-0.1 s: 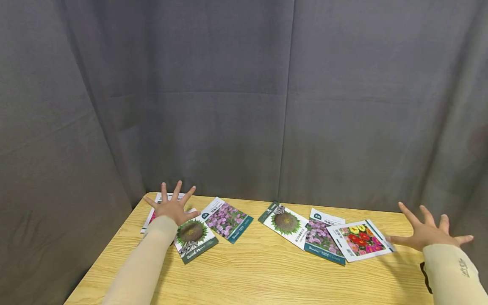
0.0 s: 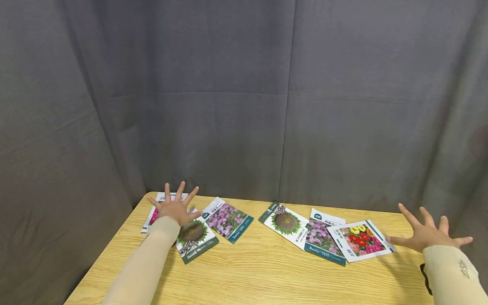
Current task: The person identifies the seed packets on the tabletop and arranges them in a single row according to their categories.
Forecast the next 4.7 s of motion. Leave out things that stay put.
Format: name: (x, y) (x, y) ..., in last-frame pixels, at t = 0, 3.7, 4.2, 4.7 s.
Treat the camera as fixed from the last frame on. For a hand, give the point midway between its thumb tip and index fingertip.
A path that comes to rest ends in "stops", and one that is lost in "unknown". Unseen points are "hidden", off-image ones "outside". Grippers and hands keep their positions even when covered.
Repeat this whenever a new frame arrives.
white seed packet with red and yellow flowers: (361, 241) (361, 243) (360, 243) (363, 254)
left hand: (205, 197) (336, 243) (328, 238) (326, 238)

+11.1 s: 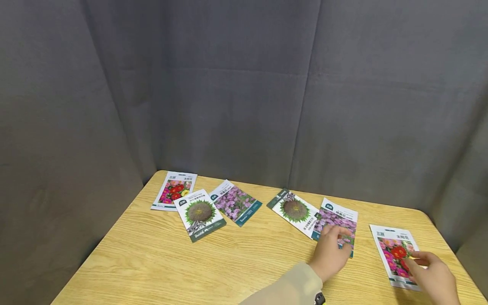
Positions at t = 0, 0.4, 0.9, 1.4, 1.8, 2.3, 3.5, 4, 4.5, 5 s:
seed packet with purple flowers: (335, 227) (335, 227) (336, 227) (336, 227) (337, 229) (341, 233) (359, 247) stops
left hand: (345, 234) (323, 220) (318, 221) (318, 222) (317, 225) (322, 230) (337, 248) (337, 250) stops

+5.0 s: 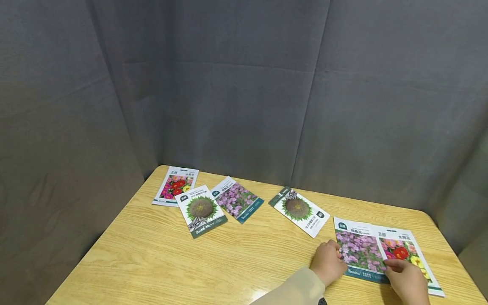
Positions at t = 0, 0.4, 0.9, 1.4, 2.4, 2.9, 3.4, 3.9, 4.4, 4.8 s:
sunflower seed packet: (298, 210) (298, 210) (298, 210) (298, 210) (298, 210) (298, 211) (306, 212) (313, 210) (314, 219) (319, 230)
left hand: (337, 251) (337, 252) (341, 250) (314, 224) (277, 198) (276, 196) (278, 201) (284, 211) (290, 231) (287, 228)
right hand: (379, 260) (379, 261) (379, 255) (357, 238) (322, 224) (319, 223) (327, 224) (341, 216) (335, 220) (339, 220)

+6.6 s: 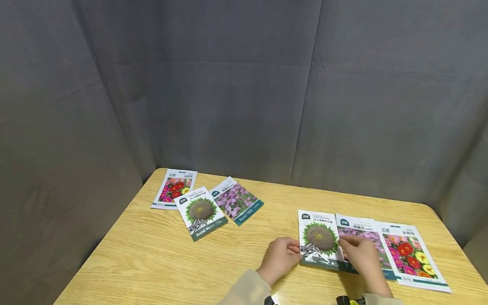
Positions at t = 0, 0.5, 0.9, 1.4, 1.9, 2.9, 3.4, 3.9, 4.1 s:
left hand: (300, 246) (300, 245) (300, 245) (299, 245) (300, 241) (245, 201) stops
right hand: (335, 233) (336, 234) (335, 235) (333, 239) (331, 235) (293, 209) (273, 203) (263, 202) (263, 202)

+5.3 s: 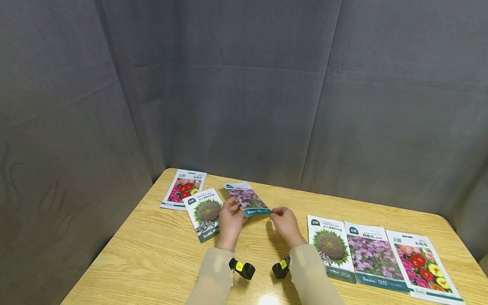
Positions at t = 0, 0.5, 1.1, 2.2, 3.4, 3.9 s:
seed packet with purple flowers: (246, 198) (258, 205) (264, 208) (280, 226) (288, 236) (288, 237)
left hand: (240, 201) (244, 206) (247, 208) (262, 221) (270, 231) (270, 232)
right hand: (272, 209) (281, 210) (282, 219) (298, 237) (305, 241) (306, 242)

